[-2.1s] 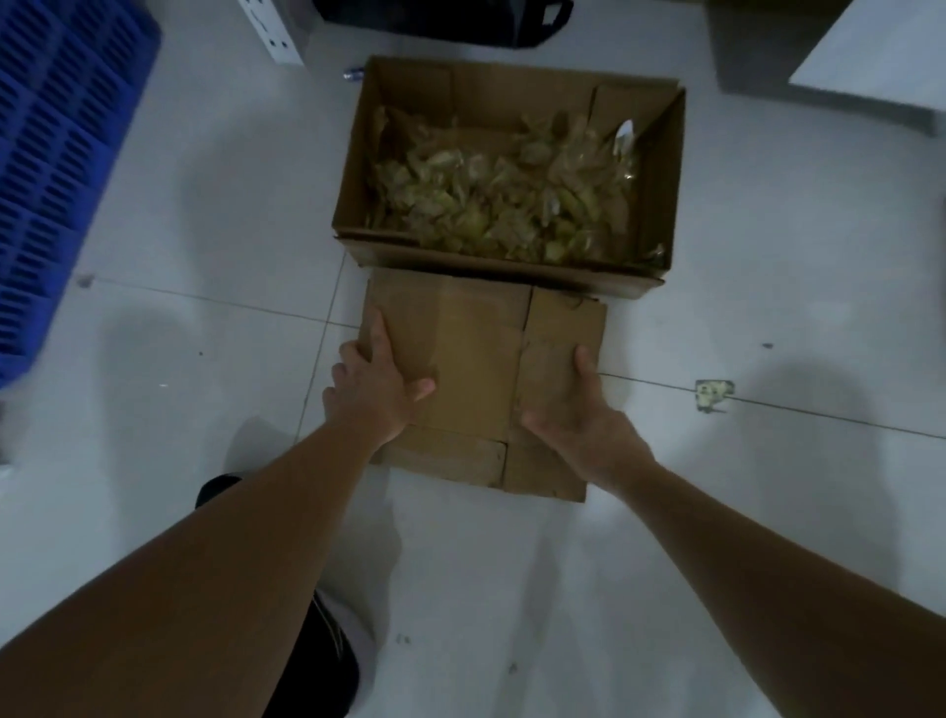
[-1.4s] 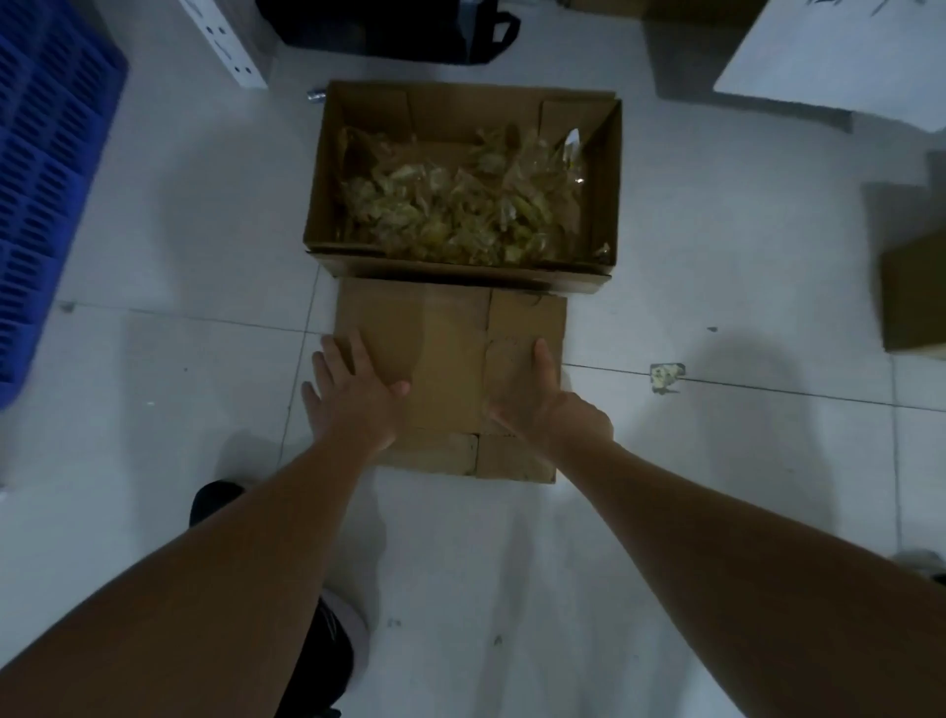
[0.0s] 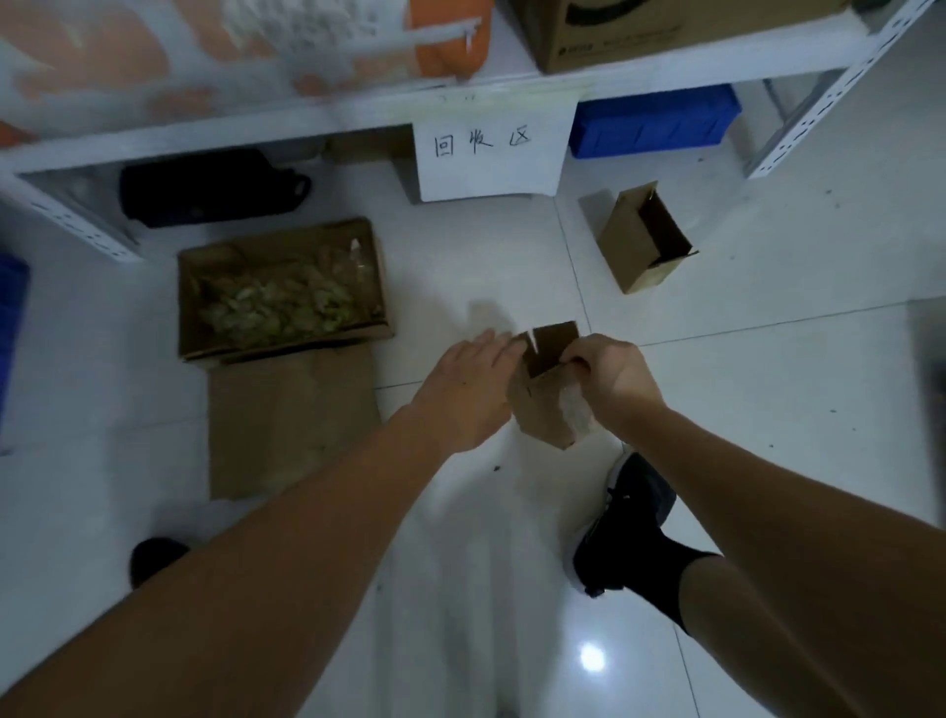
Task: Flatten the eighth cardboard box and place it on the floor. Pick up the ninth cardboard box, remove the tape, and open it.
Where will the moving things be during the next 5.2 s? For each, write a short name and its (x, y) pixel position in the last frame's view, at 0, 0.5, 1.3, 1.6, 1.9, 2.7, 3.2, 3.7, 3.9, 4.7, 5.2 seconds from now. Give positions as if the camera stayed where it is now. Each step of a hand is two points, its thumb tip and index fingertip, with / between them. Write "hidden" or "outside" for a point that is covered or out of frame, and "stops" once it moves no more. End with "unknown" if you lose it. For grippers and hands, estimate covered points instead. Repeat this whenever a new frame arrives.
small taped cardboard box: (550, 388) (467, 431) (451, 534) (438, 549) (440, 587) (455, 568) (415, 571) (388, 615) (396, 608) (415, 653) (418, 636)
left hand: (512, 395)/(520, 332) (383, 631)/(419, 608) outside outside outside outside outside outside outside outside outside
right hand: (575, 358)/(561, 364) (559, 619)/(532, 569) outside/(499, 673) outside/(507, 664) outside outside outside outside outside outside outside

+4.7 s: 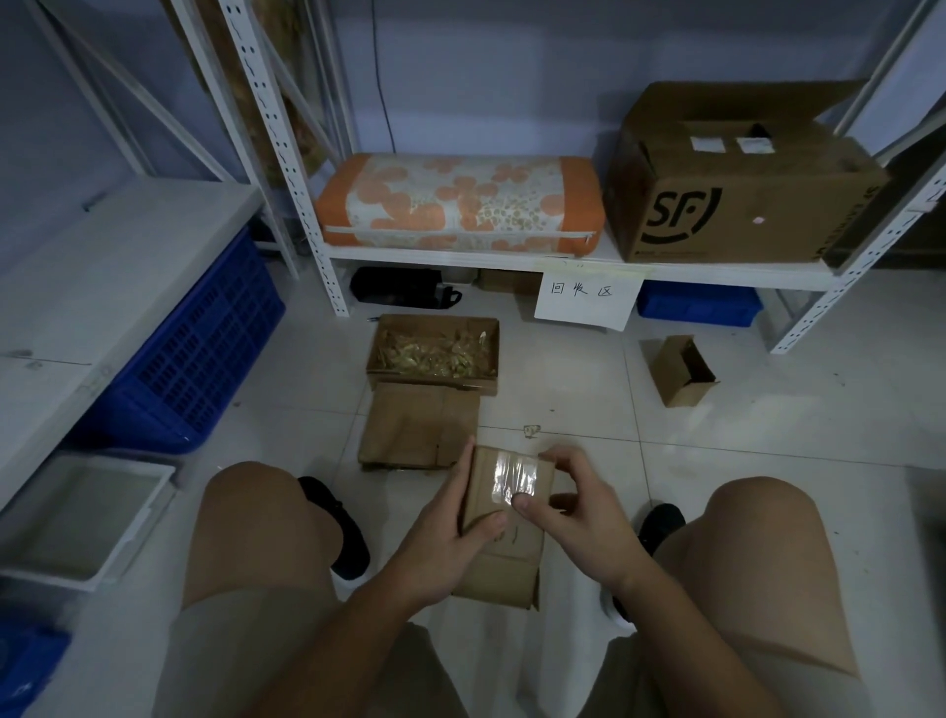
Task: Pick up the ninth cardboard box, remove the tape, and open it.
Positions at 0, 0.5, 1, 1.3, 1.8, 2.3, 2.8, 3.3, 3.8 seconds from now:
small taped cardboard box: (504, 526) (505, 523) (509, 533) (507, 526) (499, 502) (509, 518) (501, 518) (501, 523) (512, 517)
left hand: (513, 508)/(474, 432) (511, 498)/(465, 435) (525, 530)/(481, 445) (527, 530)/(486, 453) (520, 539)/(464, 433) (522, 563)/(486, 446) (523, 556)/(481, 444) (524, 562)/(486, 451) (522, 563)/(500, 450)
right hand: (520, 498)/(537, 466) (520, 487)/(530, 445) (518, 495)/(538, 476) (520, 488)/(542, 464) (498, 521)/(528, 466) (528, 486)/(538, 503) (514, 517)/(511, 505) (519, 508)/(515, 506) (506, 512)/(522, 489)

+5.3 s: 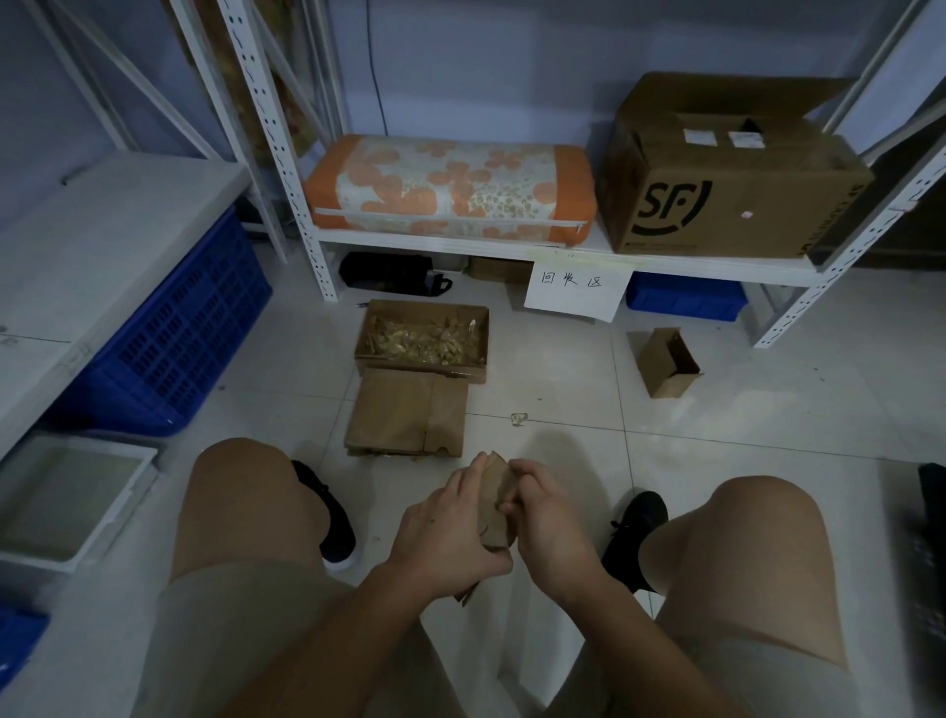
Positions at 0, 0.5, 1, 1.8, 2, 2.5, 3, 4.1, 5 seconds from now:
small taped cardboard box: (494, 512) (494, 515) (501, 515) (492, 531) (493, 533) (500, 536) (501, 528) (503, 543) (495, 519)
left hand: (511, 553)/(485, 443) (502, 560)/(486, 448) (515, 563)/(499, 450) (515, 550)/(499, 457) (518, 553)/(503, 461) (521, 564)/(514, 474) (516, 563)/(511, 472) (515, 560)/(506, 463) (507, 551)/(493, 460)
right hand: (515, 499)/(505, 473) (530, 489)/(526, 501) (530, 500)/(516, 505) (497, 515)/(485, 506) (500, 505)/(487, 505) (507, 515)/(508, 510) (518, 496)/(516, 507) (517, 504)/(522, 511) (520, 481)/(521, 465)

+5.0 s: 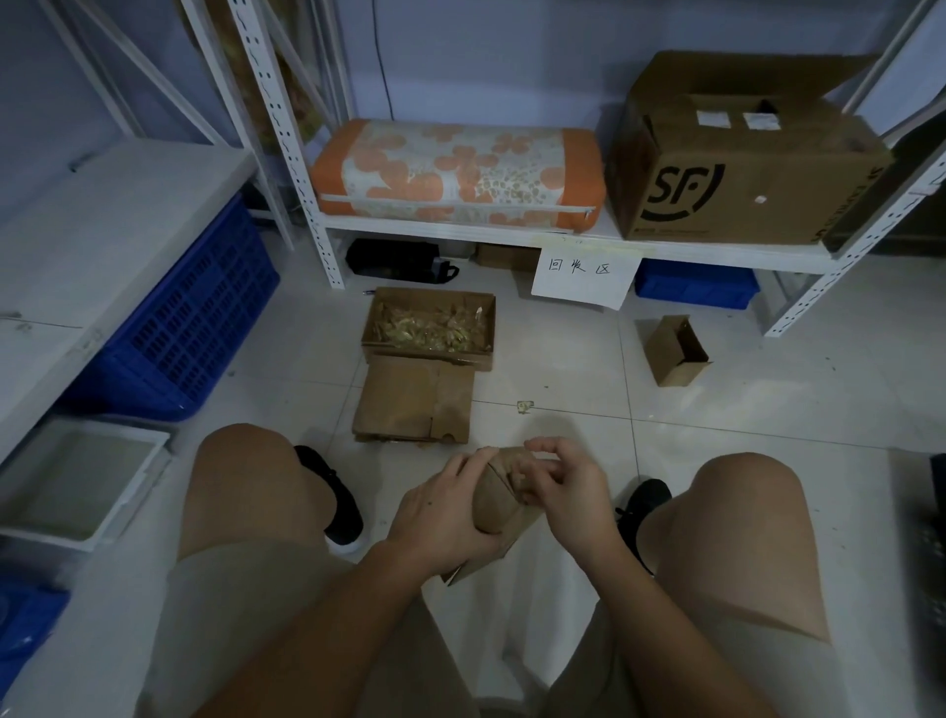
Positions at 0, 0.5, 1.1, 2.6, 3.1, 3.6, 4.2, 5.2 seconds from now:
small taped cardboard box: (500, 503) (498, 498) (484, 482) (477, 529) (481, 537) (482, 532) (481, 529) (495, 496)
left hand: (511, 534)/(498, 446) (502, 533)/(499, 446) (481, 522)/(486, 434) (504, 503)/(478, 441) (491, 490)/(484, 451) (494, 495)/(490, 453) (489, 480)/(474, 436) (522, 525)/(486, 458)
right hand: (525, 466)/(525, 450) (524, 464)/(518, 476) (527, 449)/(518, 463) (485, 476)/(475, 467) (493, 470)/(476, 466) (504, 462)/(484, 449) (500, 465)/(473, 475) (516, 475)/(514, 480)

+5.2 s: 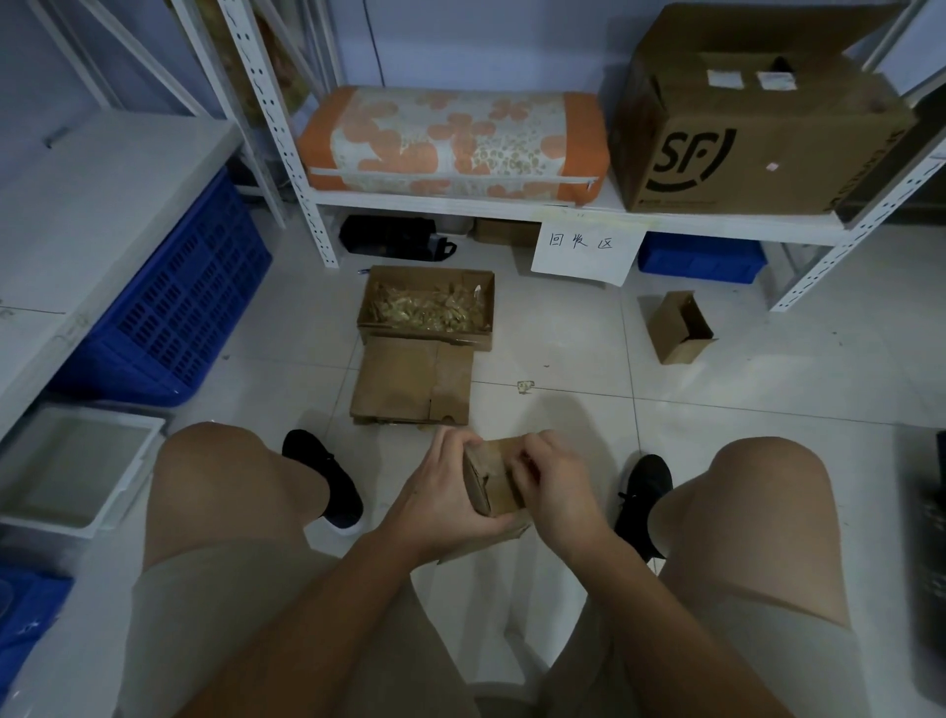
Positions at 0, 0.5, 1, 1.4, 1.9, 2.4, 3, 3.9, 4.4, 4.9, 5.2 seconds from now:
small taped cardboard box: (495, 484) (493, 478) (500, 472) (495, 471) (499, 475) (500, 475) (497, 464) (483, 485) (476, 503) (478, 499) (471, 494)
left hand: (523, 515)/(485, 446) (520, 516)/(482, 443) (509, 530)/(485, 435) (509, 516)/(488, 443) (501, 523)/(484, 437) (499, 525)/(488, 439) (504, 507)/(468, 456) (506, 513)/(470, 471) (513, 508)/(473, 436) (513, 511)/(477, 453) (510, 498)/(467, 434)
right hand: (517, 462)/(515, 468) (511, 475)/(517, 463) (500, 478)/(490, 479) (495, 475)/(504, 461) (526, 455)/(521, 454) (534, 453)/(536, 454) (477, 478)/(477, 473) (504, 471)/(512, 475) (497, 476)/(504, 489) (512, 468)/(510, 475) (507, 481)/(489, 470)

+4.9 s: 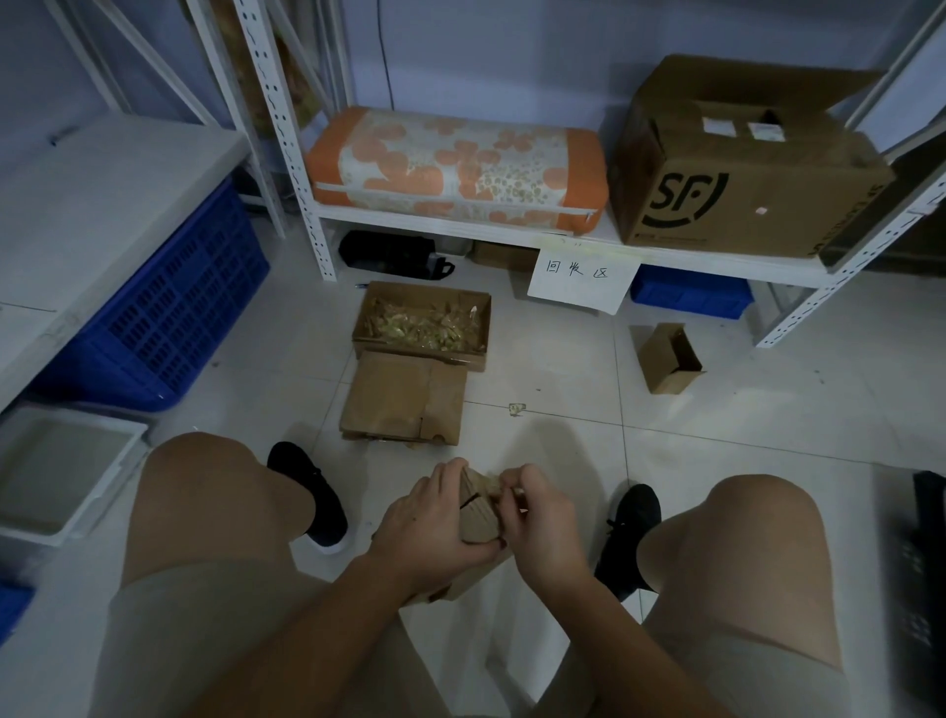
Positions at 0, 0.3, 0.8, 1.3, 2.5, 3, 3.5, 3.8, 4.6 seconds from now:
small taped cardboard box: (471, 523) (465, 516) (471, 495) (472, 481) (460, 451) (465, 465) (469, 466) (470, 460) (429, 332)
left hand: (507, 536)/(472, 475) (505, 523)/(462, 455) (501, 526)/(469, 441) (504, 520)/(478, 428) (479, 493)/(479, 408) (481, 501)/(485, 419) (488, 498)/(484, 421) (487, 494)/(480, 419) (445, 358)/(444, 289)
right hand: (507, 492)/(505, 499) (501, 505)/(485, 493) (506, 500)/(492, 482) (513, 475)/(501, 468) (494, 471)/(486, 431) (500, 466)/(508, 469) (506, 463)/(497, 448) (514, 449)/(508, 443) (480, 351)/(488, 345)

